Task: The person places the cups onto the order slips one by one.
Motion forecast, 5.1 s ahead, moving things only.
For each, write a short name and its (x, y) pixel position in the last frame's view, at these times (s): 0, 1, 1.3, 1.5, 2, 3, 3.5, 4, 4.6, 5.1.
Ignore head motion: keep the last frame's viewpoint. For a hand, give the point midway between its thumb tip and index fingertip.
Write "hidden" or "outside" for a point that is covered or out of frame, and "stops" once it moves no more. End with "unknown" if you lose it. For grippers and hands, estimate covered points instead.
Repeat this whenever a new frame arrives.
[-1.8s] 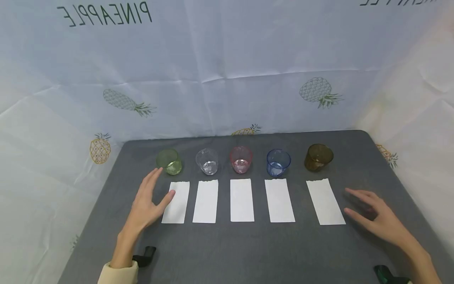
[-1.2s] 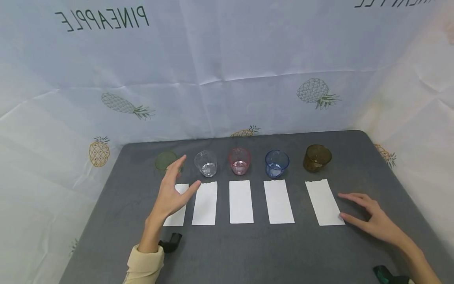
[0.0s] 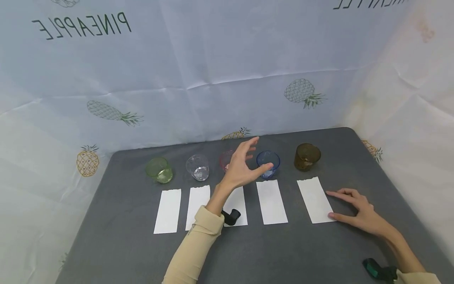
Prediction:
amber glass cup: (307, 156) (307, 156) (307, 156) (307, 156) (309, 154) (311, 152) (311, 153) (314, 158) (317, 165) (320, 174)
left hand: (265, 151) (313, 148) (311, 150) (309, 149) (312, 152) (314, 151) (314, 152) (318, 157) (322, 166) (324, 176)

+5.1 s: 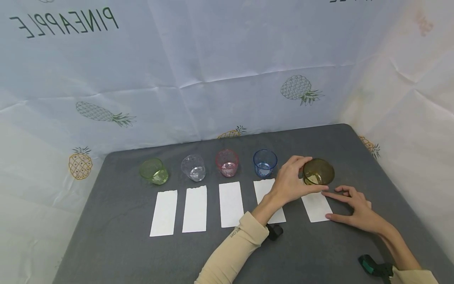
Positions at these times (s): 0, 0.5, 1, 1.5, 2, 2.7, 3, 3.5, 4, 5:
amber glass cup: (318, 174) (318, 183) (319, 188) stops
left hand: (322, 175) (322, 184) (323, 189) (322, 189) (324, 188) (324, 189) (322, 185) (313, 179) (294, 165) (271, 158)
right hand: (329, 207) (331, 209) (333, 209) (332, 209) (332, 210) (333, 209) (337, 204) (344, 194) (333, 189) (293, 191)

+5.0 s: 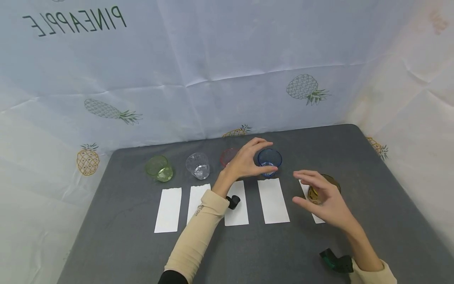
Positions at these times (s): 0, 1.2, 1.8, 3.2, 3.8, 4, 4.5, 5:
blue glass cup: (269, 161) (269, 161) (269, 161) (269, 161) (270, 157) (270, 158) (273, 162) (274, 172)
left hand: (275, 157) (273, 160) (272, 160) (272, 160) (273, 157) (273, 157) (276, 163) (277, 173)
right hand: (297, 191) (279, 201) (277, 204) stops

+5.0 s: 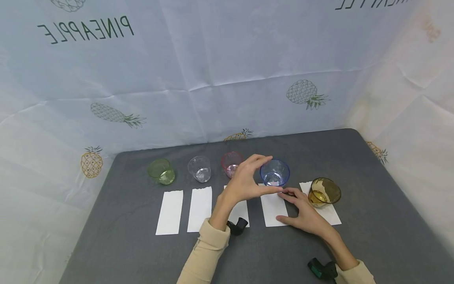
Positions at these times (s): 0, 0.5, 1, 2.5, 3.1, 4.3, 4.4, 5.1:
blue glass cup: (275, 174) (275, 179) (275, 182) (274, 192) stops
left hand: (278, 175) (278, 181) (278, 184) (278, 194) stops

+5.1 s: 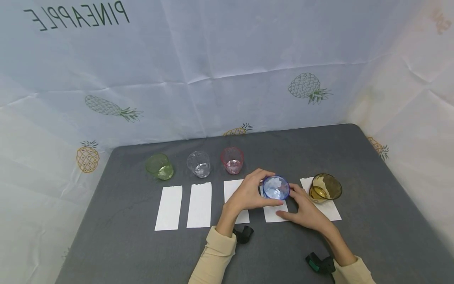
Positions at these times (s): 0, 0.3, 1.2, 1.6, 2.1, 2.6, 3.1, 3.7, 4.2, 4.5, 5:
left hand: (280, 191) (280, 191) (277, 186) (270, 183) (250, 171) (235, 159) stops
right hand: (279, 203) (280, 203) (285, 199) (288, 195) (285, 192) (272, 190) (255, 189) (235, 195) (232, 204) (234, 205) (237, 207)

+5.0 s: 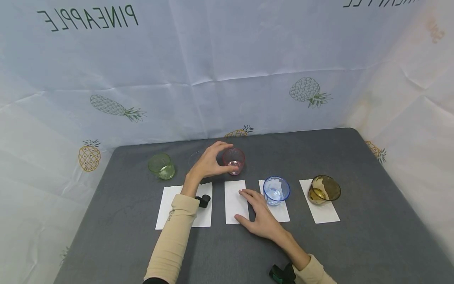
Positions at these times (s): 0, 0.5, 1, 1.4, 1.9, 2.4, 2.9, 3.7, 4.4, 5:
pink glass cup: (233, 161) (233, 161) (233, 161) (232, 161) (236, 159) (240, 165) (242, 175) (237, 185) (234, 190) (233, 192)
left hand: (235, 158) (235, 158) (235, 159) (236, 159) (239, 159) (243, 167) (244, 177) (240, 188) (238, 193) (237, 195)

